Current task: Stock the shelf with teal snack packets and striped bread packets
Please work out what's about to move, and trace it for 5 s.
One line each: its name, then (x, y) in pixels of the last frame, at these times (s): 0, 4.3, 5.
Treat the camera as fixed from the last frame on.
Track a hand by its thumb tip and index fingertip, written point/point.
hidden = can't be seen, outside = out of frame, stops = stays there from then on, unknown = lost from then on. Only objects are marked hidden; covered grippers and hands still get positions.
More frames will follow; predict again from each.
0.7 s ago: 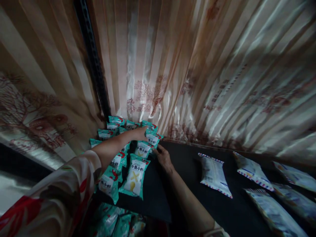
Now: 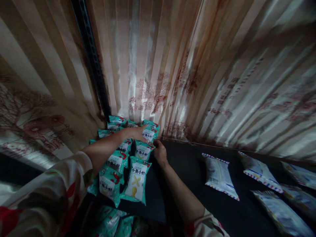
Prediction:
teal snack packet: (137, 180) (140, 163) (139, 161)
right hand: (150, 144)/(151, 141) (142, 162)/(148, 155) (142, 161)/(149, 153)

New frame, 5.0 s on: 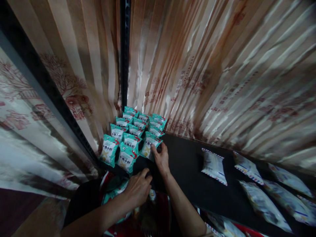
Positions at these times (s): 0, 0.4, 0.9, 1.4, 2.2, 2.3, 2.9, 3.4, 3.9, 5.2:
teal snack packet: hidden hidden hidden hidden (126, 198) (126, 198) (126, 198) (125, 218) (121, 230) (155, 211)
left hand: (149, 186)/(151, 179) (149, 174)/(151, 158) (147, 167)/(150, 153) (148, 167)/(150, 153) (119, 217)/(123, 202) (119, 218)/(123, 203) (123, 214)/(123, 202) (122, 225)/(124, 221) (111, 229)/(113, 236) (135, 223)/(141, 213)
right hand: (153, 146)/(158, 141) (153, 143)/(158, 137) (168, 136)/(160, 131) (170, 138)/(162, 135) unknown

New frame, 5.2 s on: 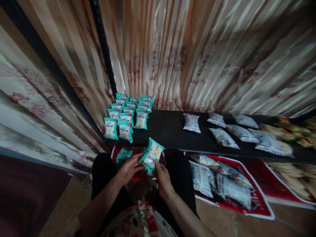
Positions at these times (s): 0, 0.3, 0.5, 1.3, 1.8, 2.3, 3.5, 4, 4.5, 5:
teal snack packet: (152, 155) (150, 158) (146, 158) (143, 154) (147, 131) (141, 127) stops
teal snack packet: hidden hidden hidden hidden hidden hidden (131, 154) (132, 155) (134, 159) (136, 163)
left hand: (138, 157)/(142, 155) (143, 163)/(142, 155) (139, 156)/(138, 151) (142, 144)/(144, 142) (141, 145)/(143, 137) (133, 141)/(134, 133) (127, 161)/(128, 155) (127, 159)/(129, 157) (128, 160)/(130, 159) (129, 163)/(128, 164)

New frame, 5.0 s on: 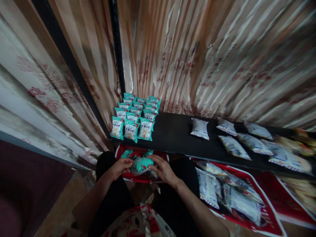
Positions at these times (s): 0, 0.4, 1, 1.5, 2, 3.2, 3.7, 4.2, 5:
teal snack packet: (142, 165) (149, 162) (153, 163) (152, 159) (158, 158) (164, 110) stops
left hand: (135, 164)/(134, 165) (139, 157)/(139, 159) (144, 157)/(146, 156) (149, 163)/(146, 158) (152, 155)/(157, 149) (166, 119)/(164, 114) (165, 118)/(163, 114) (167, 120)/(165, 117) (151, 162)/(154, 159)
right hand: (149, 166)/(147, 158) (158, 161)/(156, 159) (158, 165)/(155, 170) (155, 164)/(151, 170) (166, 159)/(165, 149) (166, 112)/(165, 115) (165, 113)/(165, 115) (166, 113)/(168, 112) (155, 154)/(153, 154)

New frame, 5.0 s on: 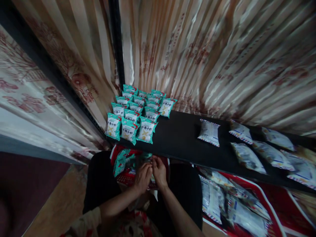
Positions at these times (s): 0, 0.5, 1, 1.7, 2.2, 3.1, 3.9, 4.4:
teal snack packet: hidden hidden (141, 156) (141, 167) (163, 169) (176, 149) (170, 115) (168, 113)
left hand: (150, 169)/(153, 165) (149, 156)/(150, 153) unknown

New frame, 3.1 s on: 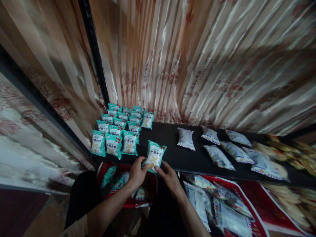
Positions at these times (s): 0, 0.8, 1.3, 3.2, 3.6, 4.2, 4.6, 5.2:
teal snack packet: (154, 157) (150, 127) (148, 125) stops
teal snack packet: hidden hidden hidden (115, 173) (118, 176) (126, 186) (129, 185) (138, 177)
left hand: (147, 164)/(146, 159) (149, 141)/(147, 132) (148, 141)/(147, 131) (109, 171)/(112, 168) (112, 174)/(117, 170) (115, 200)/(125, 194) (110, 195)/(122, 186) (132, 175)/(121, 159)
right hand: (156, 166)/(155, 160) (151, 132)/(152, 130) (149, 131)/(150, 127) (118, 181)/(119, 182) unknown

